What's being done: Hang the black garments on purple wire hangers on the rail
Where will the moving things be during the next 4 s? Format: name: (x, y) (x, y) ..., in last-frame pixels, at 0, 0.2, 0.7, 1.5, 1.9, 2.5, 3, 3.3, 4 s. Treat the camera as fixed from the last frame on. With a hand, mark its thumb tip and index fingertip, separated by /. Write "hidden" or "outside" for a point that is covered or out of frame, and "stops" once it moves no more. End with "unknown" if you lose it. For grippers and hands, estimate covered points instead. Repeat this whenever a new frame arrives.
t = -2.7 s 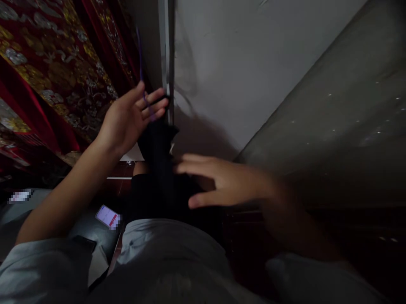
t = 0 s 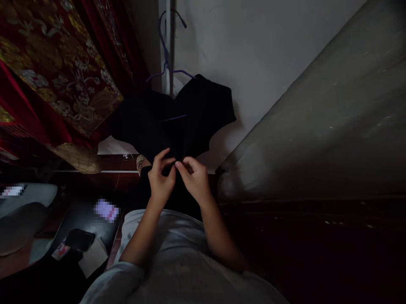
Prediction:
black zip-up top: (174, 127) (174, 127) (168, 125) (173, 129) (163, 118) (179, 141) (169, 165) (181, 159) (176, 136)
purple wire hanger: (168, 78) (168, 78) (168, 78) (168, 78) (168, 78) (168, 78) (168, 78) (168, 78) (183, 77)
left hand: (176, 165)/(169, 150) (175, 167)/(171, 155) (169, 166)/(171, 161) (174, 92)/(168, 99) (92, 107)/(106, 107) (146, 144)/(149, 146) (172, 133)/(179, 145) (163, 163)/(161, 162) (140, 134)/(136, 126)
right hand: (177, 162)/(180, 168) (177, 164)/(177, 169) (179, 107)/(181, 118) (165, 100)/(174, 109) (162, 133)/(166, 141) (181, 147)/(182, 151) (165, 147)/(175, 154) (185, 130)/(195, 132) (210, 102)/(222, 108)

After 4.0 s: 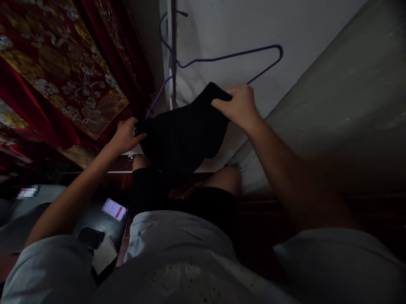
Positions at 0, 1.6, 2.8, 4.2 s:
black zip-up top: (181, 135) (183, 120) (174, 120) (171, 119)
purple wire hanger: (187, 76) (167, 67) (134, 78) (177, 46)
left hand: (145, 134)/(141, 127) (127, 111)/(131, 108) (129, 91)/(130, 91) (127, 124)/(107, 95)

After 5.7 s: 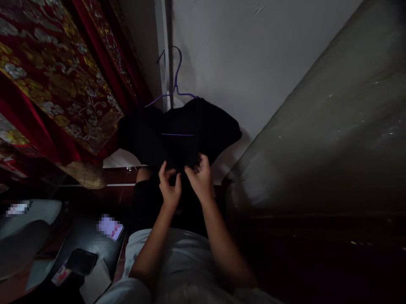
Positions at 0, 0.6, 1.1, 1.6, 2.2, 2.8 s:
black zip-up top: (178, 142) (176, 144) (172, 139) (175, 141) (178, 136) (163, 132)
left hand: (179, 174)/(165, 162) (194, 183)/(184, 174) (184, 180)/(175, 173) (178, 179)/(173, 176) (171, 149)/(166, 140) unknown
right hand: (186, 165)/(194, 153) (226, 84)/(230, 87) (179, 172)/(183, 172) (174, 166)/(174, 171) (180, 128)/(178, 138) (177, 136)/(180, 144)

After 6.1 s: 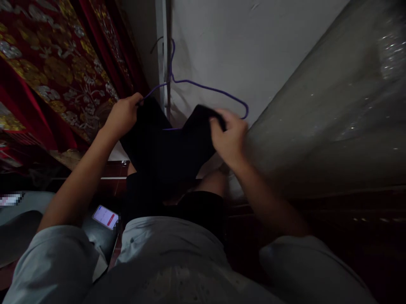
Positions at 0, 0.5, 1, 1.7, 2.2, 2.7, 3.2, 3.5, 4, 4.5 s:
black zip-up top: (171, 150) (188, 138) (176, 135) (156, 145) (155, 162) (169, 123) (171, 136) (166, 133) stops
purple wire hanger: (178, 97) (171, 86) (172, 85) (134, 93) (128, 122) (164, 92) stops
left hand: (142, 103)/(147, 104) (146, 94)/(147, 96) (133, 104)/(133, 106) (137, 94)/(145, 91) (134, 120)/(129, 110) (158, 143)/(163, 122) (174, 169)/(172, 171) (176, 173)/(164, 162) (168, 173)/(170, 175) (171, 178)/(170, 173)

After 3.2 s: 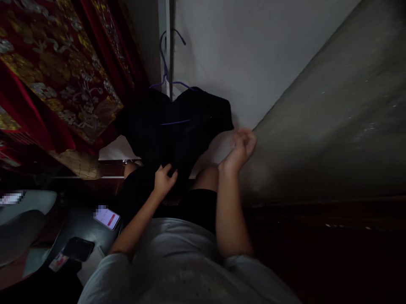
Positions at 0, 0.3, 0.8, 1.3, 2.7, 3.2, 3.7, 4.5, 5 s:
black zip-up top: (173, 135) (168, 131) (171, 130) (169, 131) (159, 124) (182, 123) (175, 129) (189, 161) (166, 155)
left hand: (176, 169)/(174, 171) (178, 173)/(166, 161) (170, 174)/(172, 175) (173, 178)/(171, 173) (99, 111)/(105, 111) unknown
right hand: (234, 136)/(239, 133) (172, 170)/(173, 169) (172, 168)/(174, 173) (177, 130)/(181, 141) (173, 149)/(176, 159) (176, 152)/(178, 161) (175, 153)/(177, 161) (187, 135)/(192, 138) (176, 119)/(189, 127)

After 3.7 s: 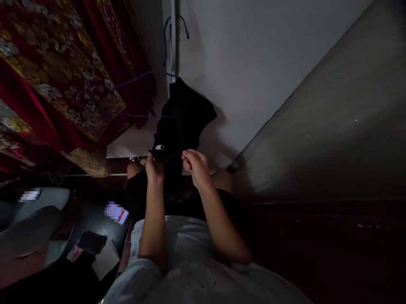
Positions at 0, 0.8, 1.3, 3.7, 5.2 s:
black zip-up top: (181, 125) (197, 157) (172, 152) (186, 111) (164, 133)
purple wire hanger: (155, 91) (155, 91) (155, 91) (139, 77) (176, 72)
left hand: (153, 148)/(157, 150) (188, 178)/(180, 182) (138, 159)/(139, 163) (138, 102)/(142, 96) (153, 160)/(150, 160)
right hand: (182, 150)/(184, 158) (194, 130)/(199, 134) (181, 114)/(196, 122) (260, 34)/(236, 52) (190, 132)/(191, 136)

